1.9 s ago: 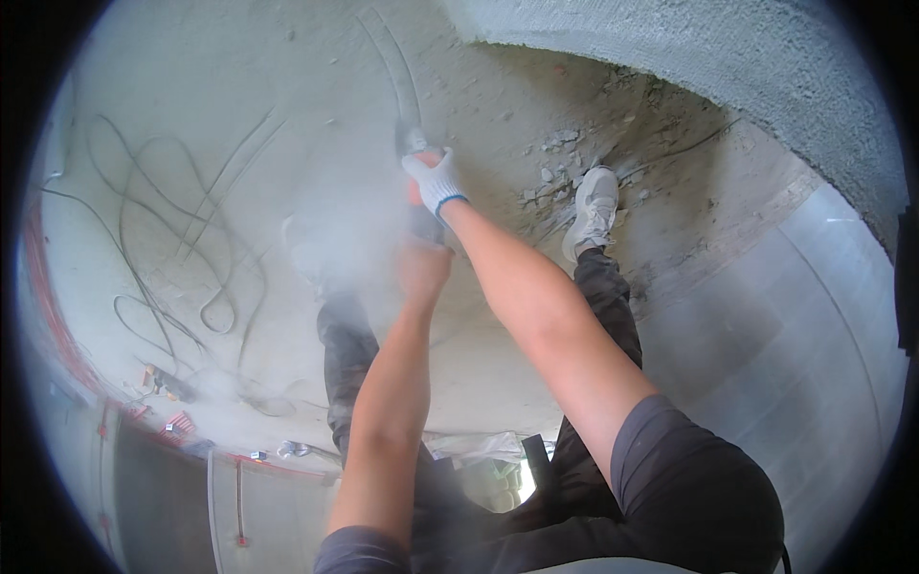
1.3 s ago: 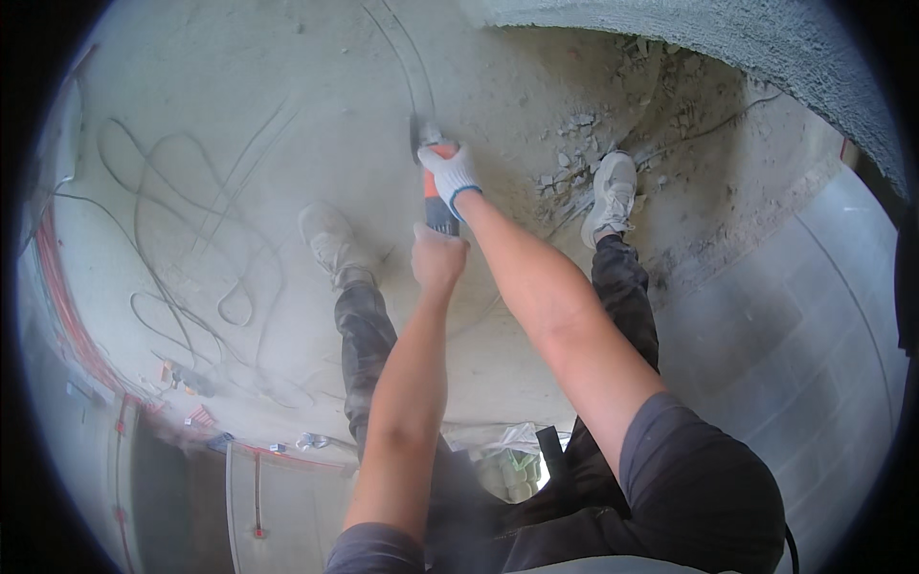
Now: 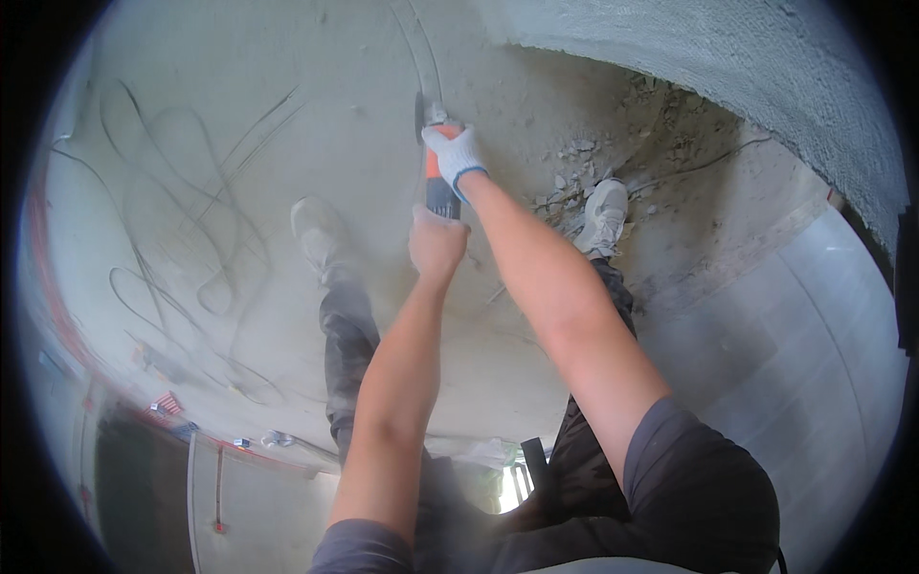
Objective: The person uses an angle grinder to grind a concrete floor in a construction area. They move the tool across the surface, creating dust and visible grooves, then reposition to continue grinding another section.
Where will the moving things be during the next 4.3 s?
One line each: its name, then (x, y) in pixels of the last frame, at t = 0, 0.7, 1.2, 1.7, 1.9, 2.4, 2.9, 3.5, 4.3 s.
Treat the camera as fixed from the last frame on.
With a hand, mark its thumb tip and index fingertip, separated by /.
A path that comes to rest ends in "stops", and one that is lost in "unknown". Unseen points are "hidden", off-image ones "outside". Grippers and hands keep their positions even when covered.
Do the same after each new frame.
orange and black angle grinder: (439, 162) (444, 133) (445, 129) (447, 118) (447, 117) (448, 107) (455, 91) (444, 85) (432, 60)
left hand: (459, 227)/(433, 217) (471, 199)/(440, 193) (475, 196)/(443, 190) (478, 180)/(449, 175) (476, 180)/(448, 176) (481, 169)/(453, 167) (484, 154)/(454, 152) (487, 141)/(454, 140) (474, 113)/(444, 116)
right hand: (423, 133)/(453, 131) (420, 104)/(450, 101) (423, 102)/(455, 99) (421, 92)/(459, 84) (419, 89)/(447, 85) (418, 82)/(444, 79) (422, 73)/(443, 67) (414, 63)/(443, 55) (394, 39)/(432, 27)

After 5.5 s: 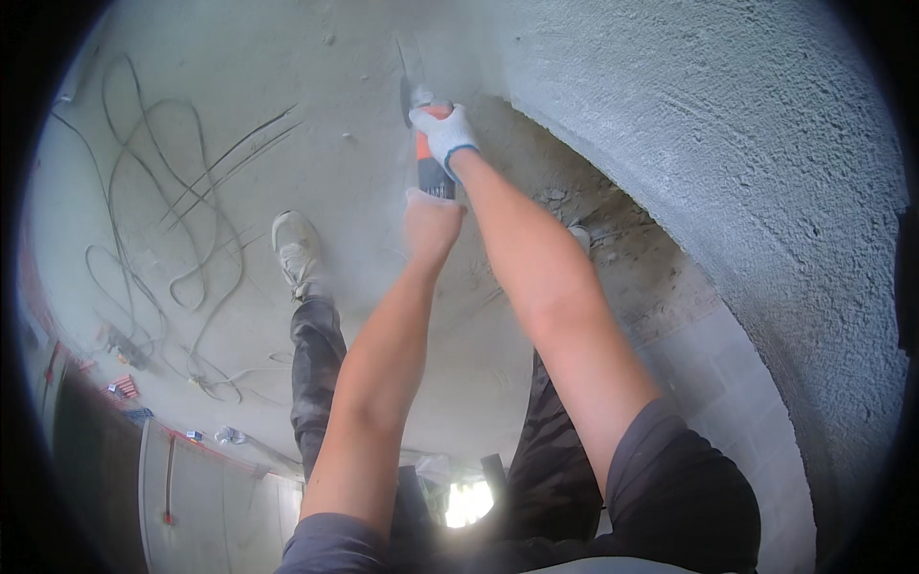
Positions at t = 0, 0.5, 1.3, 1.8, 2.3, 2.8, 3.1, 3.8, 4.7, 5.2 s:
orange and black angle grinder: (431, 146) (426, 174) (430, 172) (435, 204) (428, 222) (421, 242) (421, 238) (424, 215) (426, 203) (425, 200)
left hand: (457, 210)/(425, 202) (444, 238)/(417, 228) (447, 235)/(420, 225) (445, 270)/(418, 254) (437, 279)/(414, 270) (419, 296)/(403, 285) (418, 294)/(402, 281) (435, 272)/(404, 260) (430, 263)/(411, 249) (435, 260)/(411, 244)
right hand: (409, 118)/(444, 112) (411, 144)/(443, 143) (411, 141)/(448, 136) (429, 165)/(439, 164) (417, 191)/(437, 188) (417, 213)/(427, 213) (413, 213)/(427, 212) (412, 182)/(438, 181) (415, 168)/(438, 169) (411, 168)/(439, 164)

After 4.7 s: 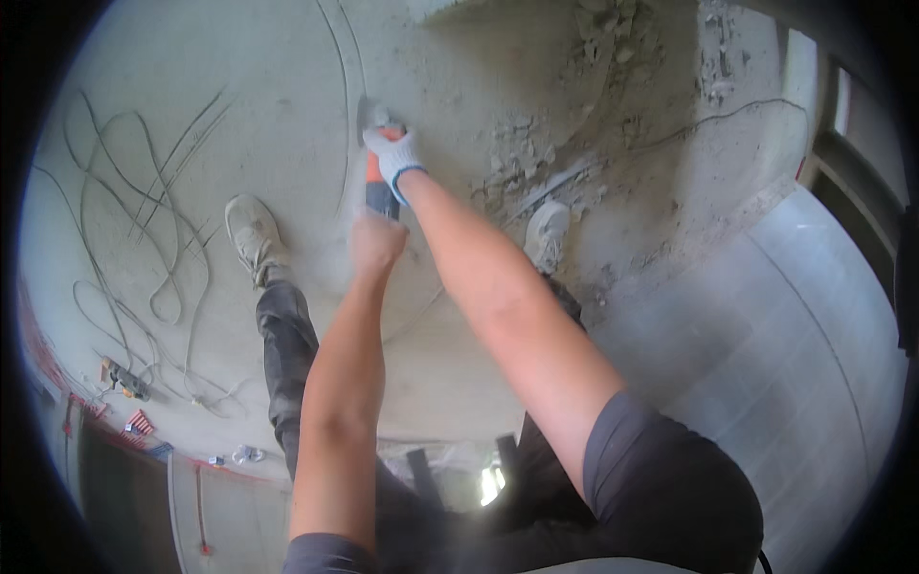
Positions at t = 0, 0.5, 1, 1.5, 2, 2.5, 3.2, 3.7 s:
orange and black angle grinder: (381, 164) (379, 160) (377, 150) (381, 150) (382, 139) (382, 138) (382, 130) (392, 118)
left hand: (392, 225)/(371, 215) (396, 220)/(370, 208) (401, 216)/(367, 202) (401, 214)/(369, 201) (403, 208)/(372, 197) (405, 202)/(372, 193) (407, 194)/(375, 187) (416, 184)/(385, 176)
right hand: (363, 130)/(392, 130) (359, 130)/(393, 124) (353, 122)/(396, 115) (354, 122)/(393, 116) (355, 112)/(390, 110) (354, 111)/(403, 103) (354, 104)/(402, 92) (366, 94)/(410, 81)

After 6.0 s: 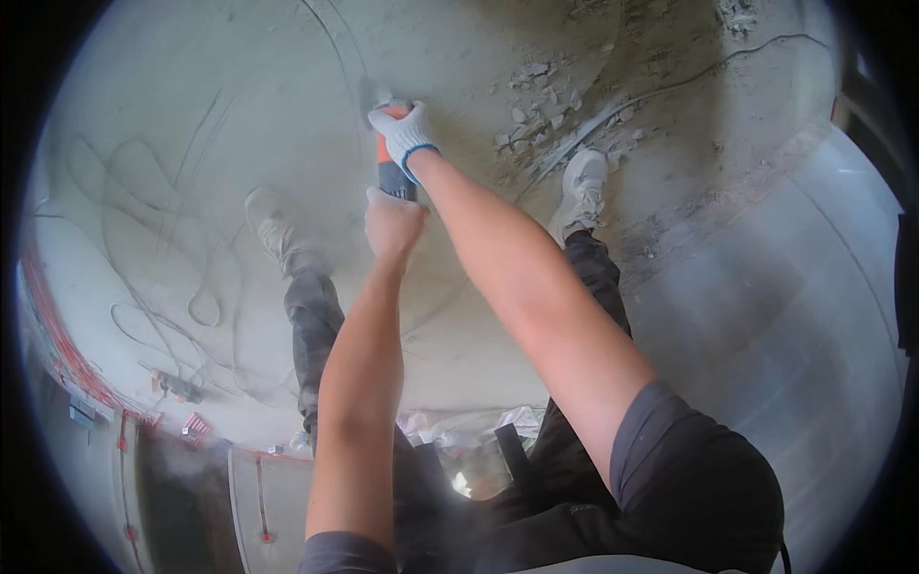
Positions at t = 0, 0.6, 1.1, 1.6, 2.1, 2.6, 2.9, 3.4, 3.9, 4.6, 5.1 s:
orange and black angle grinder: (392, 146) (397, 141) (396, 116) (387, 57) (383, 57) (385, 55) (393, 54) (386, 57) (396, 38) (384, 26) (370, 10)
left hand: (416, 209)/(387, 199) (420, 204)/(391, 194) (430, 178)/(397, 172) (436, 111)/(399, 113) (434, 109)/(395, 111) (434, 106)/(397, 110) (441, 101)/(407, 104) (433, 107)/(398, 110) (441, 88)/(405, 93) (432, 65)/(396, 76) (424, 39)/(389, 57)
right hand: (366, 115)/(403, 106) (371, 112)/(403, 105) (370, 90)/(410, 79) (351, 41)/(396, 20) (351, 39)/(399, 15) (346, 38)/(395, 15) (358, 34)/(403, 12) (353, 40)/(391, 24) (357, 27)/(397, 8) (348, 12)/outside outside

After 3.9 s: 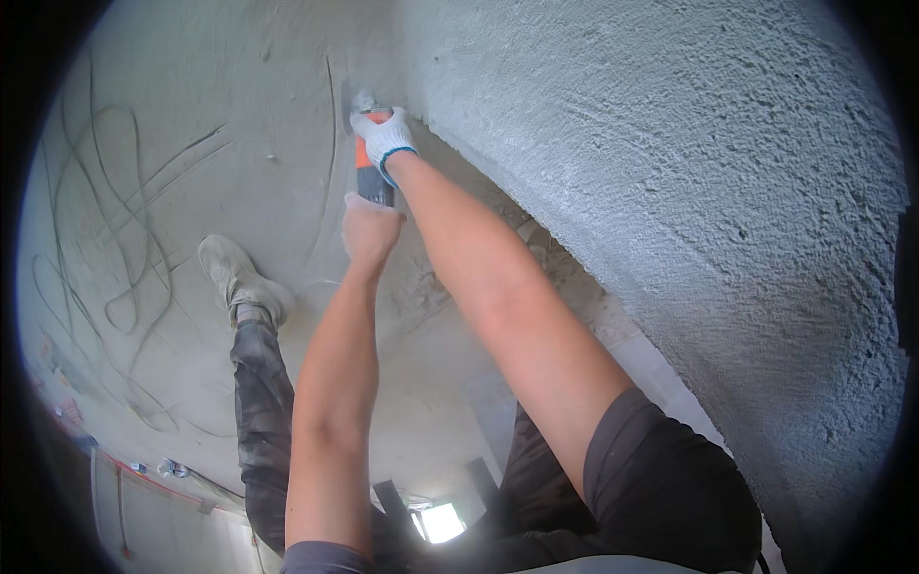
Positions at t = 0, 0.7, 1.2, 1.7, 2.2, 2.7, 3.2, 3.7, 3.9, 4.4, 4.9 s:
orange and black angle grinder: (372, 151) (367, 134) (364, 115) (368, 127) (369, 162) (366, 137) (371, 160) (367, 186) (362, 189) (357, 224) (359, 189)
left hand: (392, 218)/(361, 208) (392, 191)/(358, 187) (396, 168)/(361, 170) (397, 192)/(365, 186) (390, 227)/(361, 218) (394, 196)/(363, 194) (390, 228)/(360, 217) (384, 252)/(353, 240) (381, 255)/(353, 241) (372, 290)/(344, 277) (378, 258)/(349, 246)
right hand: (345, 125)/(382, 115) (345, 105)/(374, 102) (342, 85)/(381, 79) (345, 100)/(381, 90) (345, 133)/(381, 124) (342, 107)/(376, 99) (344, 131)/(375, 126) (343, 154)/(381, 145) (344, 160)/(383, 151) (343, 194)/(377, 189) (340, 160)/(379, 153)

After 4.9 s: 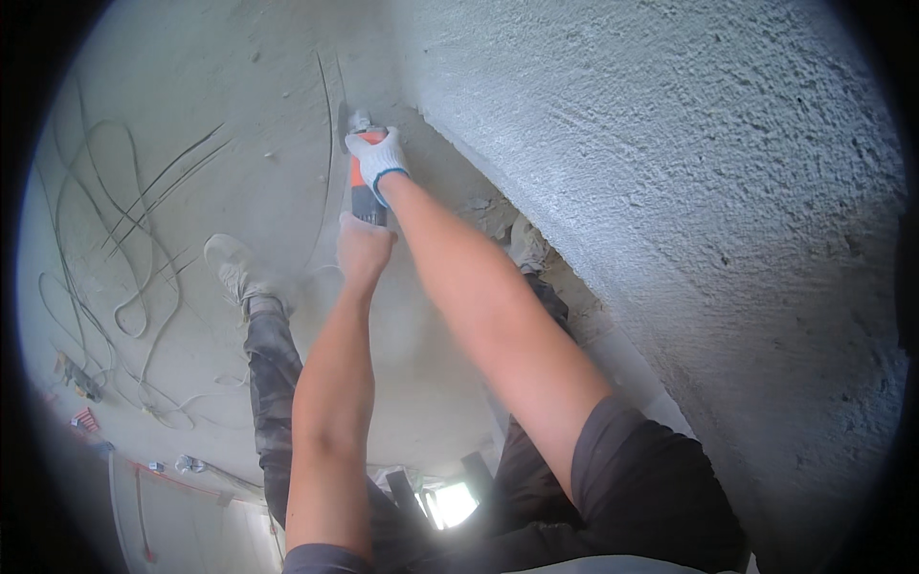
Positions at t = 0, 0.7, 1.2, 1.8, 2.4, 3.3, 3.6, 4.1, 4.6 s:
orange and black angle grinder: (366, 169) (362, 199) (374, 203) (342, 226) (318, 300) (325, 522) (300, 514) (310, 570) (340, 564)
grey power cord: (324, 256) (324, 256) (324, 256) (324, 256) (324, 256) (349, 484) (316, 519) (198, 491) (131, 467)
left hand: (387, 237)/(358, 226) (381, 255)/(355, 244) (388, 280)/(360, 266) (369, 316)/(325, 274) (391, 407)/(340, 363) (308, 527)/(314, 531) (273, 555)/(280, 558) (156, 541)/(160, 548) unknown
right hand: (345, 141)/(385, 132) (344, 162)/(384, 150) (360, 170)/(382, 161) (321, 176)/(335, 164) (281, 235)/(304, 220) (285, 567)/(278, 502) (260, 532)/(260, 493) outside/(309, 571) (373, 573)/(356, 562)

